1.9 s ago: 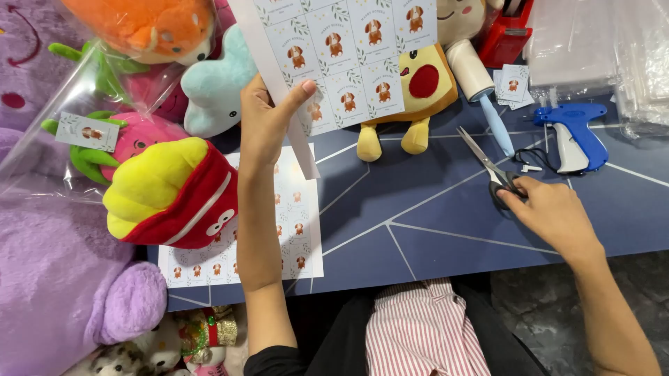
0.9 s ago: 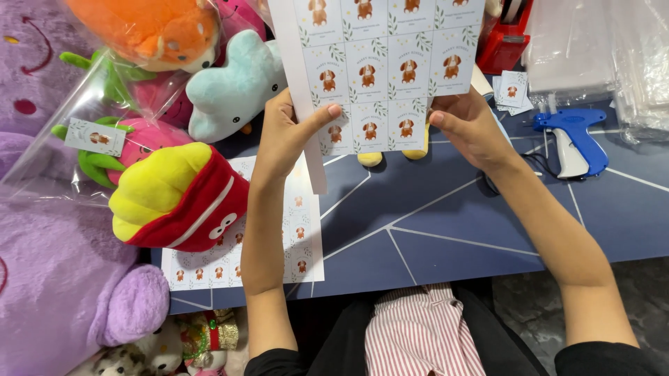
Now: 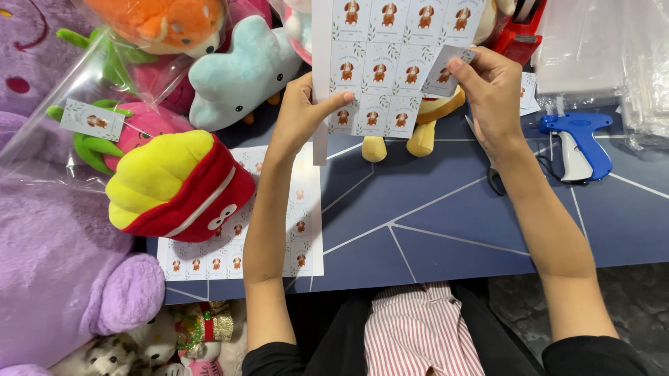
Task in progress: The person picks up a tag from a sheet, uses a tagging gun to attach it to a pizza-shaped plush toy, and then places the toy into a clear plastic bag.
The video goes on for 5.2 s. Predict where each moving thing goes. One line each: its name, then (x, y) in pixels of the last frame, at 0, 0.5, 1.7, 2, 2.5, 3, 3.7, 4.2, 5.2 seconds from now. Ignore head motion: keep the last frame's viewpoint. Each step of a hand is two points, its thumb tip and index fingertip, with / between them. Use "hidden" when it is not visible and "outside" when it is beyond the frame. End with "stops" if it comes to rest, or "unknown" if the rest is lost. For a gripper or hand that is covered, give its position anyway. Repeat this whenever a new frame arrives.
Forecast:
partly cut sheet of dog tags: (385, 61) (389, 66) (306, 92) (309, 112) (309, 147) (301, 161) (298, 161) (287, 160) (287, 160)
single dog picture tag: (447, 72) (441, 83) (416, 116) (395, 138) (370, 138) (372, 139) (392, 130) (398, 128) (409, 116)
left hand: (354, 95)/(350, 78) (337, 78)/(333, 70) (281, 129)/(271, 124) (294, 160)/(272, 141) (315, 175)/(309, 152) (307, 177)/(307, 158) (311, 173)/(308, 157) (315, 175)/(308, 155) (407, 105)/(402, 105)
right hand: (449, 59)/(442, 53) (443, 73)/(440, 71) (409, 112)/(394, 106) (381, 120)/(380, 126) (355, 143)/(365, 140) (375, 136)/(350, 128) (394, 121)/(391, 114) (399, 115)/(399, 111) (492, 95)/(486, 98)

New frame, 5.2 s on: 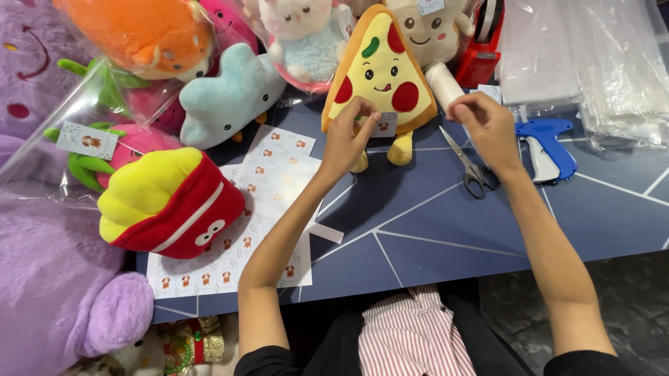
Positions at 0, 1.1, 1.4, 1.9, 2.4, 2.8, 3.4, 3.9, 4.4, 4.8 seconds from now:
single dog picture tag: (383, 125) (380, 90) (374, 86) (349, 83) (350, 82) (357, 80) (360, 74) (366, 71) stops
blue tagging gun: (546, 144) (584, 98) (501, 91) (440, 72) (430, 100) (427, 102) (417, 114) (409, 120) stops
left hand: (380, 115)/(375, 116) (369, 73)/(369, 81) (363, 65)/(362, 60) (341, 69)/(337, 67) (343, 67)/(343, 66) (351, 71)/(349, 71) (352, 70)/(350, 70) (358, 69)/(354, 69) stops
right hand: (455, 103)/(450, 107) (589, 106)/(576, 96) (502, 100)/(481, 91) (425, 93)/(410, 79) (396, 115)/(390, 115) (394, 114)/(390, 110) (385, 115)/(385, 102) stops

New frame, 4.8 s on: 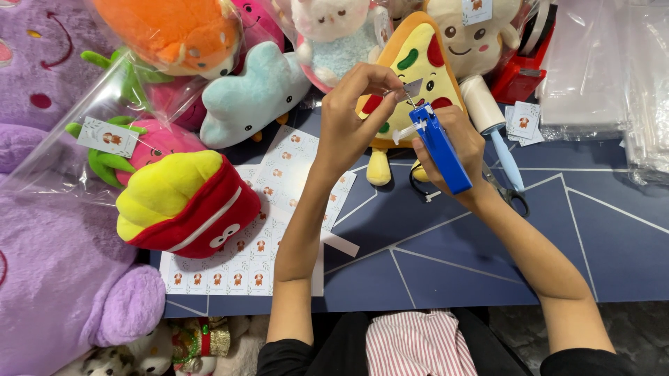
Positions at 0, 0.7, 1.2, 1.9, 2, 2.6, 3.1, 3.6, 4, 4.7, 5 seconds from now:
single dog picture tag: (411, 90) (409, 84) (412, 88) (411, 87) (410, 88) (416, 90) (413, 91) (504, 37) (503, 38) (470, 72) (460, 74)
blue tagging gun: (441, 147) (441, 141) (443, 140) (448, 134) (449, 135) (455, 119) (453, 116) (543, 65) (551, 67) (514, 91) (505, 90)
left hand: (396, 89)/(398, 89) (396, 81)/(401, 83) (398, 83)/(404, 82) (399, 80)/(403, 81) (397, 80)/(402, 84) (409, 85)/(418, 83) (415, 84)/(398, 67) (382, 66)/(384, 65) (372, 62)/(373, 63) (427, 37)/(424, 14) (418, 40)/(416, 21)
right hand: (415, 135)/(423, 125) (416, 129)/(422, 121) (420, 127)/(425, 120) (420, 124)/(424, 125) (418, 126)/(422, 126) (421, 122)/(422, 130) (423, 118)/(420, 117) (504, 68)/(510, 61) (510, 74)/(508, 66) (479, 100)/(476, 93) (472, 102)/(469, 92)

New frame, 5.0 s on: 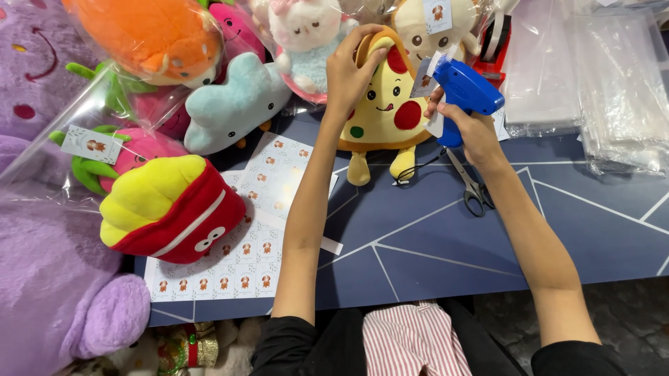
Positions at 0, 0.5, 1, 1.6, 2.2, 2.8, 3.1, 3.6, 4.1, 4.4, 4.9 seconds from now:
single dog picture tag: (424, 78) (407, 79) (400, 86) (398, 90) (398, 89) (396, 88) (396, 86) (396, 83) stops
blue tagging gun: (464, 91) (447, 98) (426, 112) (423, 114) (423, 111) (421, 109) (419, 108) stops
left hand: (385, 48)/(382, 32) (385, 63)/(385, 44) (386, 69)/(387, 53) (386, 67)/(388, 56) (391, 67)/(390, 61) (389, 67)/(388, 62) (388, 67)/(387, 63) (382, 66)/(387, 61) (384, 72)/(389, 65) (383, 71)/(389, 69) (386, 73)/(389, 71)
right hand: (436, 103)/(433, 95) (421, 107)/(420, 95) (410, 113)/(408, 104) (408, 115)/(407, 108) (409, 113)/(408, 108) (406, 110)/(406, 105) (404, 108)/(408, 107) (401, 108)/(409, 107) (402, 108)/(411, 105) (403, 108)/(412, 104) (404, 102)/(412, 101)

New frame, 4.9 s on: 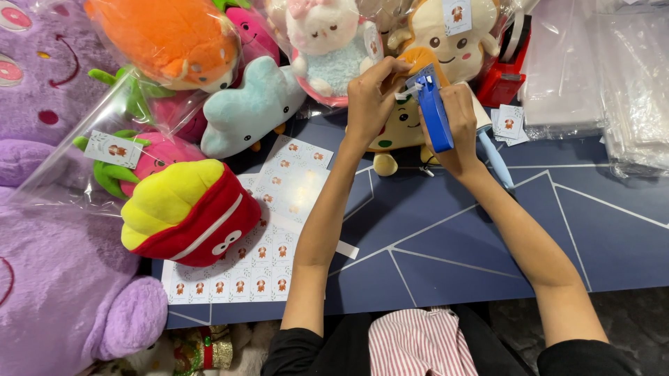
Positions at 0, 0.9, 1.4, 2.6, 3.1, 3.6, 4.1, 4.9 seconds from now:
blue tagging gun: (434, 111) (428, 112) (427, 108) (434, 104) (438, 114) (506, 116) (566, 159) (566, 170)
left hand: (405, 74)/(408, 72) (391, 87)/(411, 78) (397, 81)/(411, 72) (404, 72)/(405, 65) (395, 62)/(395, 55) (396, 62)/(401, 44) (408, 66)/(401, 44) (403, 70)/(401, 53)
right hand: (423, 104)/(432, 102) (422, 101)/(432, 100) (416, 97)/(437, 102) (415, 96)/(433, 99) (417, 109)/(434, 111) (478, 117)/(490, 105) (552, 147)/(563, 138) (566, 151)/(602, 134)

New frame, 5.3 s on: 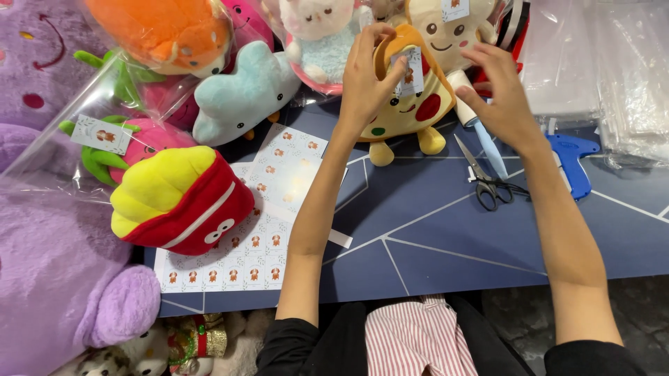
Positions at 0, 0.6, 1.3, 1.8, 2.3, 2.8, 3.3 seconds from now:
single dog picture tag: (408, 72) (402, 73) (401, 84) (403, 74) (402, 74) (400, 63) (373, 65)
pizza slice plush toy: (403, 94) (397, 93) (398, 96) (400, 93) (398, 93) (392, 90) (372, 93)
left hand: (402, 59)/(395, 36) (401, 56)/(401, 28) (379, 42)/(394, 39) (399, 53)/(395, 33) (388, 108)/(378, 37) (379, 92)/(370, 44) (355, 95)/(350, 57)
right hand: (454, 87)/(459, 51) (406, 63)/(416, 35) (403, 80)/(410, 43) (404, 76)/(417, 34) (408, 80)/(416, 30) (418, 93)/(419, 44) (394, 92)/(398, 51)

